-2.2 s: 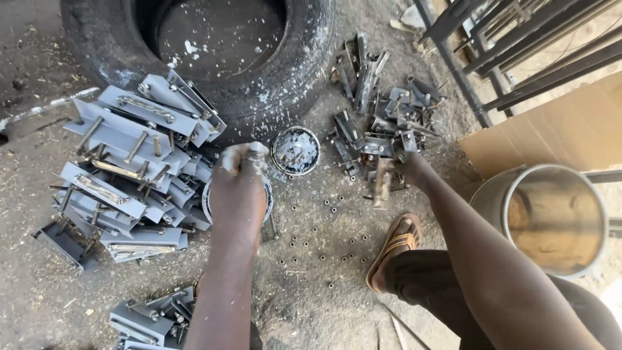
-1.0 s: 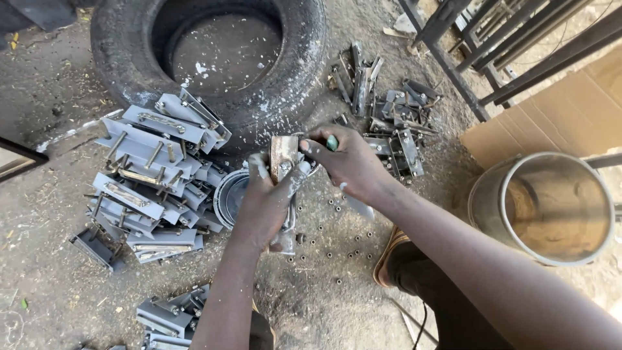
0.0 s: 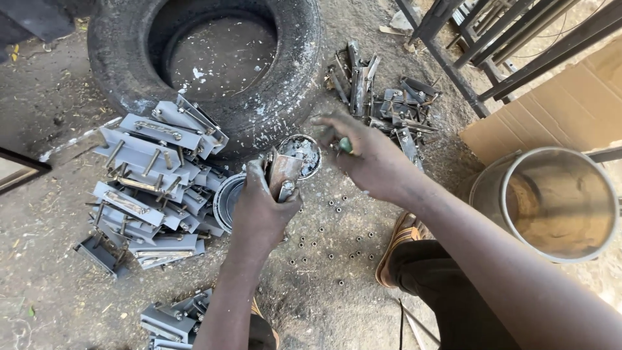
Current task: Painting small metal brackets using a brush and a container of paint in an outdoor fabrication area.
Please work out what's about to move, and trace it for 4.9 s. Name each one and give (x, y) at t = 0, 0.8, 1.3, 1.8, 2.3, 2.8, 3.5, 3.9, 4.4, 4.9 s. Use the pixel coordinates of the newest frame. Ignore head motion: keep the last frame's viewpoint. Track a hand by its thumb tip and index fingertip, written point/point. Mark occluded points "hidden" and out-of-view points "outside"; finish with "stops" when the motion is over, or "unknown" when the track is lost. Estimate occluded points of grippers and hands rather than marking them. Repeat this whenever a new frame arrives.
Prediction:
paintbrush with green-tipped handle: (346, 149) (329, 153) (340, 152) (341, 153) (332, 168) (314, 198) (313, 206) (321, 194) (317, 206) (320, 192)
steel angle bracket: (284, 177) (282, 181) (279, 180) (279, 181) (262, 197) (247, 198) (243, 193) (233, 192) (236, 195) (232, 191)
left hand: (303, 204)/(273, 176) (294, 205)/(267, 175) (296, 209)/(267, 181) (301, 207)/(268, 178) (284, 182)/(265, 172) (258, 173)/(248, 167) (246, 168)/(240, 167) (228, 163)/(233, 165) (241, 159)/(241, 162) (231, 164)/(232, 168)
right hand: (331, 158)/(311, 125) (319, 163)/(287, 140) (337, 165)/(304, 141) (335, 168)/(303, 139) (317, 171)/(311, 178) (309, 194)/(280, 188) (314, 214)/(268, 190) (319, 198)/(279, 180) (320, 205)/(277, 191) (311, 198)/(272, 181)

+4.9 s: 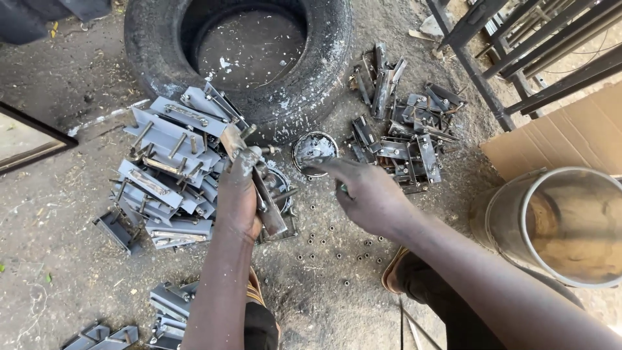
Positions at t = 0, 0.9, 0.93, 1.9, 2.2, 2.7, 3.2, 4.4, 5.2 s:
paintbrush with green-tipped handle: (344, 190) (366, 187) (362, 186) (367, 189) (368, 190) (364, 179) (359, 167) hidden (366, 173)
steel angle bracket: (255, 181) (247, 189) (248, 189) (253, 190) (250, 188) (254, 185) (270, 186) (283, 190) (314, 198)
left hand: (257, 154)/(257, 159) (243, 163)/(247, 179) (244, 163)/(248, 180) (251, 159)/(260, 180) (243, 159)/(254, 184) (254, 151)/(256, 169) (277, 154)/(280, 164) (288, 156)/(292, 174) (317, 162)/(320, 182)
right hand: (334, 194)/(297, 174) (326, 202)/(291, 203) (325, 204)/(290, 205) (331, 209)/(291, 207) (331, 210)/(300, 210) (340, 182)/(306, 153) (349, 162)/(318, 143) (358, 171)/(331, 141) (360, 174)/(344, 156)

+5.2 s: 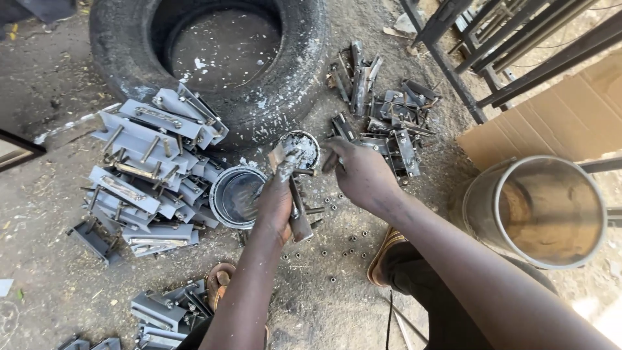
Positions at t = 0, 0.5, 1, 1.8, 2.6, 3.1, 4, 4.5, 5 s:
paintbrush with green-tipped handle: (341, 168) (386, 184) (323, 168) (323, 211) (356, 189) (362, 192) (370, 197) (330, 118) (276, 167)
steel angle bracket: (292, 194) (287, 187) (289, 184) (270, 156) (246, 173) (275, 147) (250, 187) (225, 174) (191, 160)
narrow metal clamp bar with bolts: hidden hidden (309, 192) (298, 157) (348, 121) (300, 153) (317, 163) (292, 150) (292, 150)
left hand: (292, 159)/(297, 179) (274, 147)/(288, 167) (284, 161)/(279, 162) (251, 147)/(239, 132) (212, 159)/(217, 150) (274, 164)/(277, 157) (236, 174)/(243, 175) (199, 162)/(219, 160) (174, 156)/(180, 145)
right hand: (335, 169)/(319, 151) (356, 144)/(347, 131) (307, 186)/(314, 184) (283, 168)/(285, 183) (335, 151)/(327, 147) (288, 180)/(301, 179) (314, 180)/(323, 175) (313, 107)/(311, 93) (278, 169)/(274, 160)

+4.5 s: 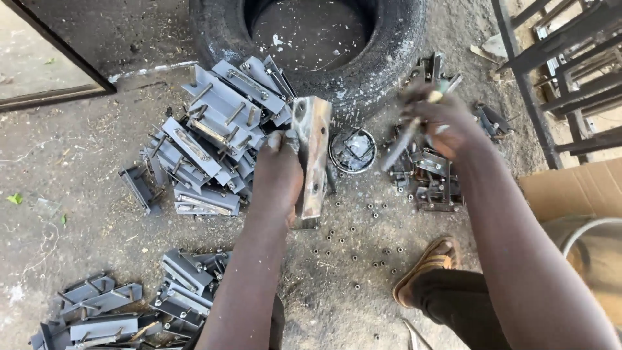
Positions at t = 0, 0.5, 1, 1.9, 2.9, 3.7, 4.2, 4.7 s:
paintbrush with green-tipped handle: (418, 124) (338, 161) (320, 165) (291, 171) (289, 166) (300, 171) (410, 108) (430, 107)
steel angle bracket: (311, 157) (278, 135) (245, 114) (224, 128) (231, 118) (223, 89) (285, 77) (331, 134)
left hand: (293, 139)/(305, 141) (266, 127)/(268, 117) (249, 125)/(243, 106) (197, 115)/(208, 109) (140, 127)/(174, 114) (207, 124)/(210, 121) (230, 125)/(234, 114) (317, 128)/(319, 126)
right hand: (404, 110)/(406, 94) (341, 164)/(338, 154) (287, 176)/(295, 175) (284, 174)/(290, 172) (280, 169)/(297, 181) (301, 161)/(303, 177) (426, 109)/(419, 98) (446, 95)/(428, 103)

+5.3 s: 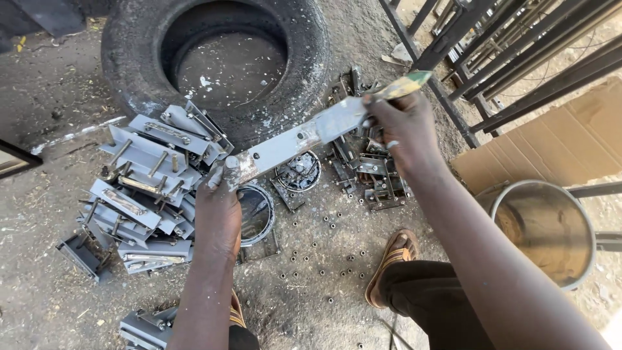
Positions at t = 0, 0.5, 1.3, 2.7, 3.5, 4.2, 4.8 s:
paintbrush with green-tipped handle: (367, 102) (371, 94) (358, 100) (339, 111) (350, 117) (344, 119) (406, 82)
steel angle bracket: (280, 149) (279, 146) (281, 154) (274, 133) (278, 131) (282, 132) (305, 149)
left hand: (232, 169)/(243, 171) (230, 166)/(236, 162) (246, 172)/(255, 170) (253, 175)/(258, 174) (251, 168)/(259, 162) (254, 160)/(265, 155) (285, 188)/(289, 178)
right hand: (367, 102)/(366, 107) (370, 92)/(370, 100) (356, 95)/(353, 92) (332, 116)/(337, 105) (346, 118)/(342, 116) (341, 127)/(336, 122) (407, 75)/(401, 80)

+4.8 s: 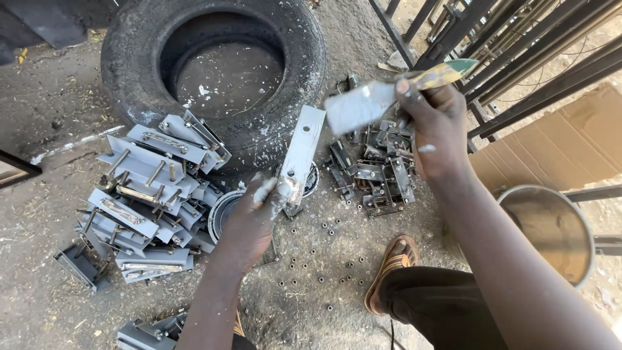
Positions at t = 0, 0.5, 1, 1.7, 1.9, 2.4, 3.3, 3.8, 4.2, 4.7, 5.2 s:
paintbrush with green-tipped handle: (398, 91) (363, 116) (368, 115) (358, 130) (319, 158) (331, 152) (291, 218) (370, 112) (302, 171) (317, 157) (314, 153)
steel angle bracket: (300, 157) (298, 165) (309, 165) (301, 190) (306, 193) (284, 195) (275, 202) (285, 182) (289, 190) (291, 178) (269, 170)
left hand: (281, 196)/(285, 186) (283, 203)/(281, 189) (282, 209)/(276, 191) (259, 233)/(271, 212) (276, 239)/(277, 211) (251, 229)/(258, 207) (268, 223)/(281, 226) (250, 205)/(258, 208) (244, 203)/(266, 207) (249, 201)/(259, 211) (221, 200)/(236, 203)
right hand: (399, 85)/(393, 89) (365, 110)/(356, 113) (367, 108)/(361, 110) (359, 131)/(358, 124) (318, 162)/(322, 158) (321, 165)/(324, 165) (292, 218)/(293, 215) (385, 98)/(366, 112) (304, 182)/(299, 169) (320, 165)/(314, 148) (318, 163)/(314, 146)

